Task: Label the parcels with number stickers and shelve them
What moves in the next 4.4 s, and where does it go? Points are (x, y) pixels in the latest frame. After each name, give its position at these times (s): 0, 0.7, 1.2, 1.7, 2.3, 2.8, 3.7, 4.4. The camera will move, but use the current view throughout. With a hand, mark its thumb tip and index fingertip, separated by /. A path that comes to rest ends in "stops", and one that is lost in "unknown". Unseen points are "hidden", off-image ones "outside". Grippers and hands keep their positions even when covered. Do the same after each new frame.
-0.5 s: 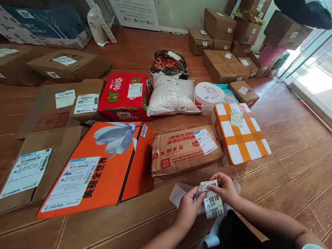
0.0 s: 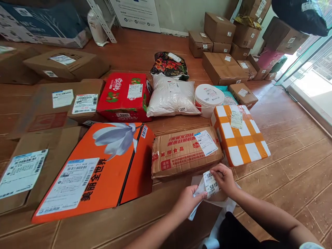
strip of number stickers on white backing: (210, 188) (192, 217) (173, 248) outside outside outside outside outside
number sticker 5010: (212, 187) hidden hidden outside outside (76, 247) (98, 234) (100, 232)
left hand: (207, 192)/(203, 198) (177, 224)/(176, 228) outside unknown
right hand: (211, 170)/(209, 173) (222, 148)/(222, 148) (220, 148)/(218, 148) outside/(113, 244) (95, 242)/(114, 227) (105, 226)/(120, 220) (115, 223)/(131, 217) unknown

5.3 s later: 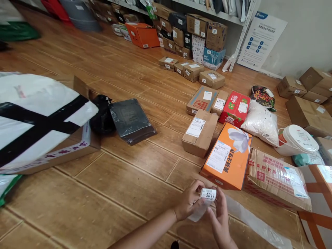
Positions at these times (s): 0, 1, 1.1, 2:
strip of number stickers on white backing: (202, 206) (210, 207) (210, 207) (192, 233)
number sticker 5011: (209, 195) (213, 188) (213, 187) (196, 151)
left hand: (205, 200)/(208, 199) (213, 190)/(212, 188) (212, 190)/(211, 187) (196, 150)/(195, 154)
right hand: (209, 209)/(214, 192) (213, 192)/(211, 190) (213, 192)/(211, 190) (192, 225)/(195, 235)

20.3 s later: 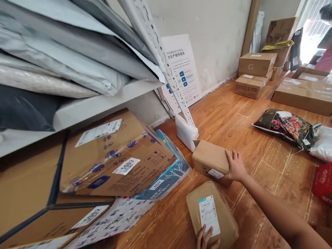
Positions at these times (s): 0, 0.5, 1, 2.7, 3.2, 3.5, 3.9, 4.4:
long brown cardboard box: (213, 161) (212, 162) (198, 156) (187, 146) stops
brown cardboard box with blue-white label: hidden (210, 213) (210, 213) (210, 222) (215, 206) (193, 150) (177, 134) (180, 134)
small white wrapped parcel: (186, 132) (187, 125) hidden (190, 131) (190, 131) hidden hidden hidden
right hand: (225, 176)/(226, 150) (226, 182)/(224, 154) (206, 174)/(208, 150) unknown

